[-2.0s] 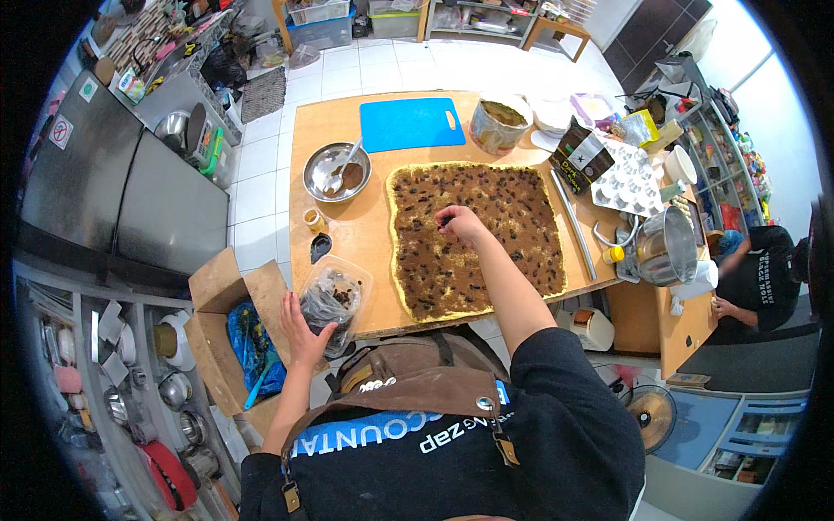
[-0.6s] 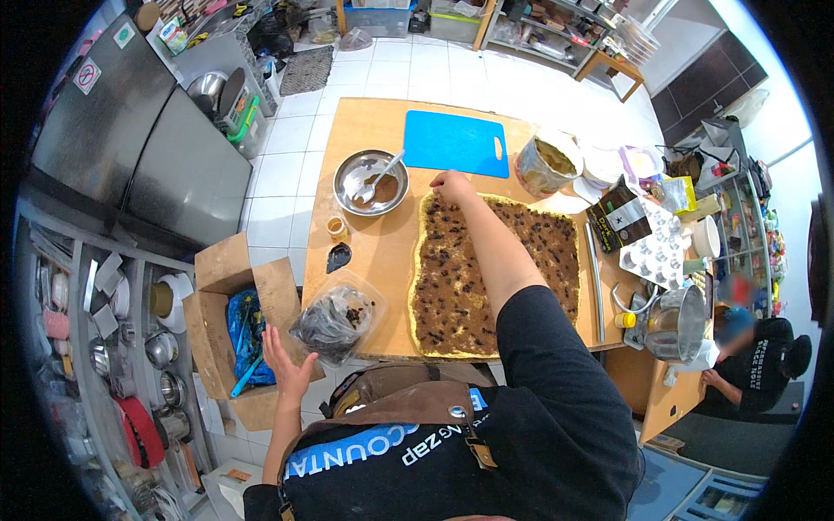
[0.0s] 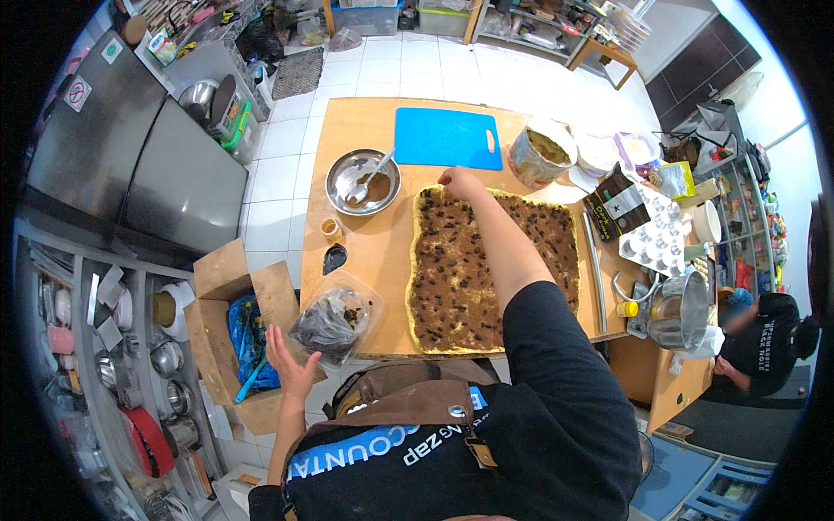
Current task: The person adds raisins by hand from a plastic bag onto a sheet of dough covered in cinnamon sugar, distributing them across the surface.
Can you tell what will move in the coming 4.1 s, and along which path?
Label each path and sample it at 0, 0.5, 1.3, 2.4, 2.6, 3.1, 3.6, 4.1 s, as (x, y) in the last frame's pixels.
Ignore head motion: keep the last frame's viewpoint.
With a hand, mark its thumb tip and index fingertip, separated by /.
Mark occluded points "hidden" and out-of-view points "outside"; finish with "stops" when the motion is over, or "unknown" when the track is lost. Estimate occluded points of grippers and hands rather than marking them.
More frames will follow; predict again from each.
right hand: (447, 188)/(438, 182) (365, 278)/(359, 274) (406, 245)/(406, 237) (535, 201)/(535, 196) (517, 219)/(515, 212) (517, 222)/(521, 211) (512, 217)/(515, 202) (352, 315)/(347, 314)

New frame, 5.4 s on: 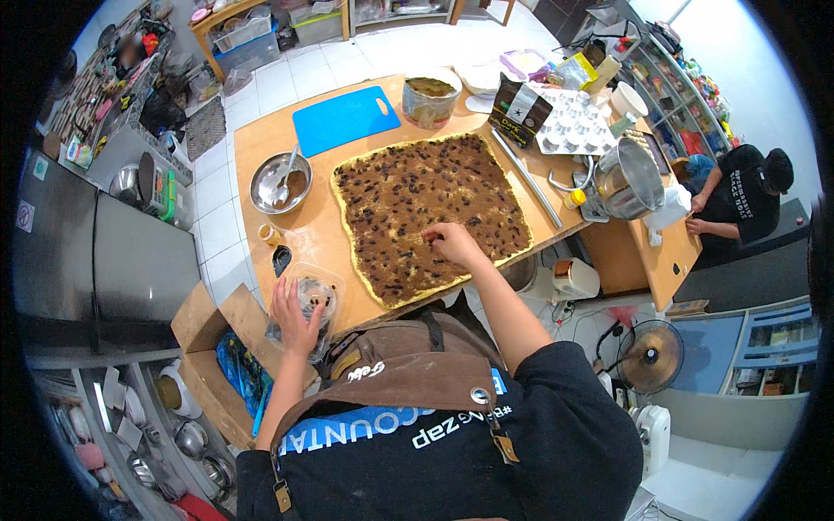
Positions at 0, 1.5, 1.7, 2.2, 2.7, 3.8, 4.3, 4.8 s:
clear plastic bag of raisins: (310, 307) (315, 319) (313, 321) (312, 325) (292, 318) (312, 324) stops
left hand: (317, 305)/(291, 282) (310, 302)/(307, 299) (310, 303)/(305, 299) (322, 302)/(317, 297) (358, 268)/(357, 262) (315, 308)/(310, 294) (324, 304)/(315, 293) (317, 302)/(307, 288)
right hand: (432, 243)/(427, 235) (437, 257)/(427, 248) (426, 252)/(413, 239) (418, 242)/(409, 229) (377, 242)/(364, 248) (483, 202)/(479, 191) (496, 208)/(495, 203) (413, 247)/(410, 242)

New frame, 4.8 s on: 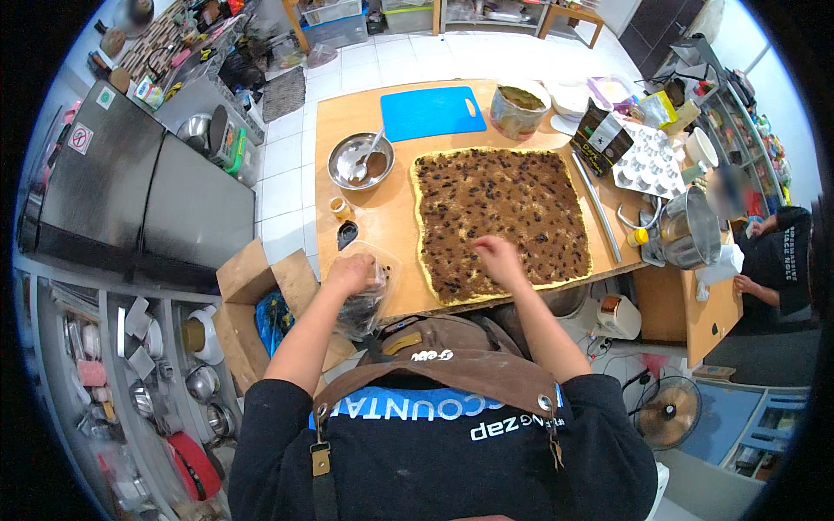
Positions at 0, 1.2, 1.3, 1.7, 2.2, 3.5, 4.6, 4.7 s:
left hand: (373, 282)/(367, 267) (359, 329)/(332, 282) stops
right hand: (480, 250)/(478, 245) (370, 298)/(355, 286) (372, 300)/(359, 289) (369, 298)/(363, 290) (362, 272)/(360, 269) (518, 237)/(517, 237) (558, 215)/(553, 213) (561, 221)/(555, 219)

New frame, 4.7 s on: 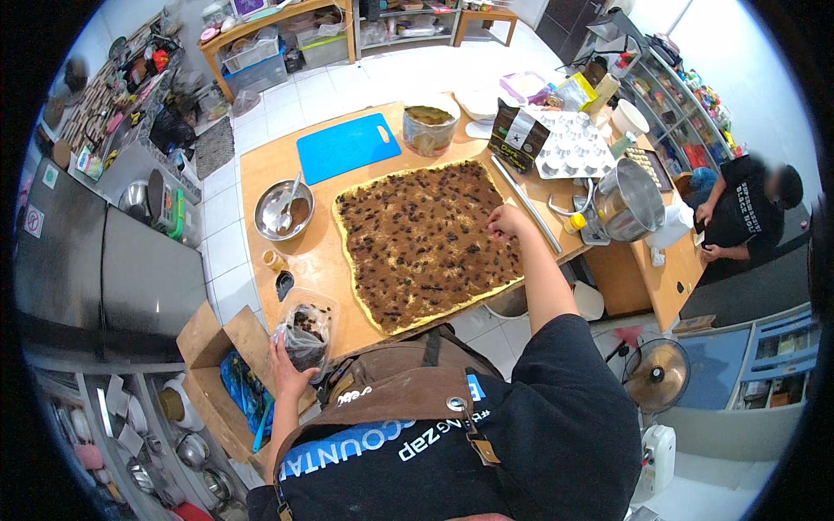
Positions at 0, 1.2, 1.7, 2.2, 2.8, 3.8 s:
right hand: (494, 226)/(487, 225) (432, 195)/(425, 190) (316, 327)/(312, 325) (316, 332)/(314, 328) (374, 282)/(376, 275) (448, 282)/(451, 279)

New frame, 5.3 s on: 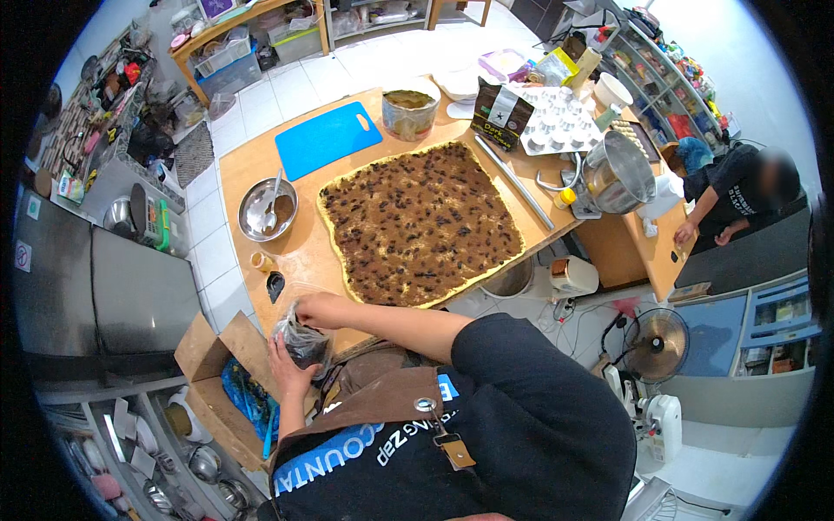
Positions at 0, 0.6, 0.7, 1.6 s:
right hand: (312, 322)/(309, 318) (475, 243)/(474, 239) (475, 243)/(475, 239) (507, 192)/(510, 187)

